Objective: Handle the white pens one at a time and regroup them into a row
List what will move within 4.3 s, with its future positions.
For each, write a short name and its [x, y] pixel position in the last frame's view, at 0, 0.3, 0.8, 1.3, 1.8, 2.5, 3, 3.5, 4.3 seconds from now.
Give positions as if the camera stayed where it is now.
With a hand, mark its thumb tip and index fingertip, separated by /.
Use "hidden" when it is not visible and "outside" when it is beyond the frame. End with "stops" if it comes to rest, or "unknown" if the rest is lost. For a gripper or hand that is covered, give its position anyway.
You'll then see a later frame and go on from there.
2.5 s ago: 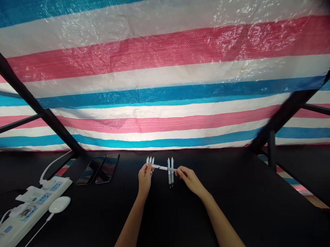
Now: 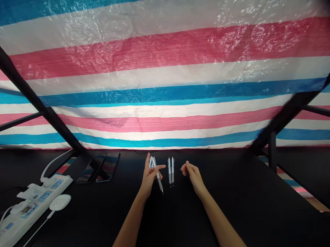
white pen: [158, 176] [159, 176] [158, 178] [158, 176] [158, 176] [156, 176] [155, 176] [144, 164] [149, 163]
left hand: [159, 165]/[149, 154] [160, 165]/[153, 154] [159, 165]/[156, 156] [159, 165]/[152, 154] [159, 165]/[154, 156] [157, 164]/[152, 155] [155, 163]/[150, 155] [146, 163]/[143, 161] [155, 169]/[153, 162]

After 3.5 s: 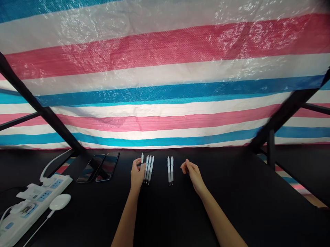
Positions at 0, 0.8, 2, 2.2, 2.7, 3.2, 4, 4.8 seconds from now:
white pen: [142, 163] [148, 162] [153, 163] stops
white pen: [169, 171] [169, 170] [174, 166] [173, 160] [168, 167] [168, 168] [172, 170] [172, 170]
white pen: [146, 169] [150, 164] [155, 163] stops
white pen: [148, 169] [152, 166] [157, 163] stops
white pen: [151, 169] [155, 165] [160, 164] stops
left hand: [145, 162]/[142, 160] [154, 168]/[153, 161] [157, 167]/[157, 161] [156, 165]/[153, 155] [159, 168]/[161, 165] [159, 166]/[156, 177] [167, 174]/[167, 177] [163, 166]/[159, 179]
right hand: [186, 158]/[181, 169] [170, 173]/[173, 175] [176, 166]/[178, 173] [179, 163]/[177, 169] [178, 164]/[178, 172] [179, 164]/[176, 170] [184, 163]/[192, 172] [182, 164]/[188, 175]

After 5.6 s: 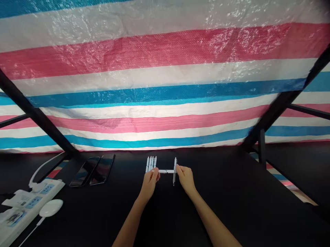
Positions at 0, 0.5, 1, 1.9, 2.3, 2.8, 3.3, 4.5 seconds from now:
white pen: [167, 172] [163, 179] [161, 174] [160, 168] [160, 169] [158, 166] [156, 165] [161, 168]
left hand: [158, 167]/[157, 180] [159, 175]/[153, 185] [155, 168]/[149, 182] [152, 163]/[149, 178] [152, 163]/[149, 178] [148, 162]/[146, 176] [145, 161]/[143, 175] [152, 162]/[149, 177]
right hand: [177, 165]/[184, 175] [166, 176]/[172, 183] [170, 169]/[176, 181] [176, 165]/[173, 159] [174, 166]/[170, 162] [178, 165]/[174, 164] [181, 163]/[178, 162] [170, 170]/[168, 167]

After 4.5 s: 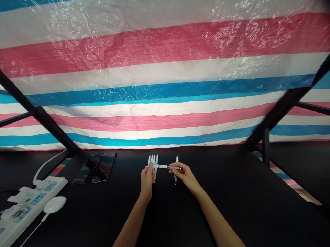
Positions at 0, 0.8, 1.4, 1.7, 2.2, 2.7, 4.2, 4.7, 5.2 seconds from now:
white pen: [162, 167] [163, 168] [161, 166] [161, 166] [161, 166] [162, 166] [158, 169] [157, 171] [160, 175]
left hand: [153, 161]/[150, 176] [155, 162]/[152, 177] [151, 162]/[149, 176] [152, 162]/[149, 176] [152, 162]/[149, 176] [153, 162]/[150, 176] [159, 164]/[153, 157] [155, 163]/[144, 153] [159, 165]/[148, 153]
right hand: [171, 169]/[169, 166] [173, 165]/[170, 169] [175, 167]/[174, 164] [177, 164]/[175, 167] [175, 166]/[174, 169] [176, 165]/[175, 171] [167, 177]/[169, 185] [176, 164]/[174, 173] [189, 156]/[186, 163]

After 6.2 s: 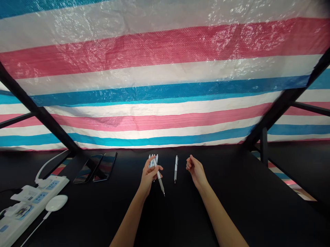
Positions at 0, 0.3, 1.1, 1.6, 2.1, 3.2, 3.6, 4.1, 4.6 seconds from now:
white pen: [149, 159] [149, 159] [149, 159] [149, 159] [152, 165] [153, 159] stops
white pen: [158, 176] [159, 175] [140, 168] [147, 165] [150, 164] [151, 159] stops
white pen: [176, 169] [176, 169] [176, 169] [176, 168] [176, 166] [169, 168] [168, 168] [169, 169] [173, 165]
white pen: [151, 158] [151, 158] [151, 158] [151, 158] [154, 167] [155, 157] stops
white pen: [153, 160] [153, 160] [153, 160] [153, 160] [157, 167] [158, 157] stops
white pen: [157, 159] [157, 159] [157, 159] [157, 159] [159, 167] [160, 163] stops
left hand: [159, 164]/[155, 155] [158, 164]/[150, 153] [142, 160]/[138, 160] [149, 166]/[148, 161] [152, 166]/[152, 162] [160, 169]/[161, 172] [158, 167]/[155, 176] [158, 166]/[154, 177] [165, 172]/[166, 167]
right hand: [190, 155]/[187, 161] [190, 155]/[188, 161] [186, 156]/[184, 164] [176, 166]/[177, 169] [177, 170]/[173, 168] [178, 162]/[179, 159] [177, 163]/[181, 162] [176, 165]/[181, 166] [186, 155]/[184, 164]

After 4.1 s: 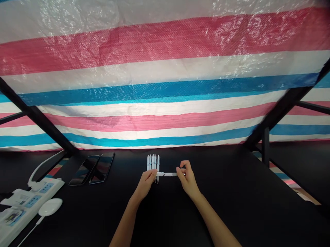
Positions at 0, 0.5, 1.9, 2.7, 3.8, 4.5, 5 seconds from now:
white pen: [168, 174] [172, 169] [182, 183] [170, 166] [166, 168] [166, 168] [162, 167]
left hand: [157, 168]/[152, 179] [164, 174]/[165, 170] [175, 177]/[171, 194] [159, 168]/[162, 166] [156, 165]/[158, 165] [155, 164]/[156, 168] [148, 162]/[148, 175]
right hand: [176, 168]/[180, 169] [186, 157]/[184, 166] [200, 156]/[202, 172] [185, 157]/[181, 161] [176, 164]/[173, 160] [174, 169]/[172, 168] [176, 168]/[174, 166]

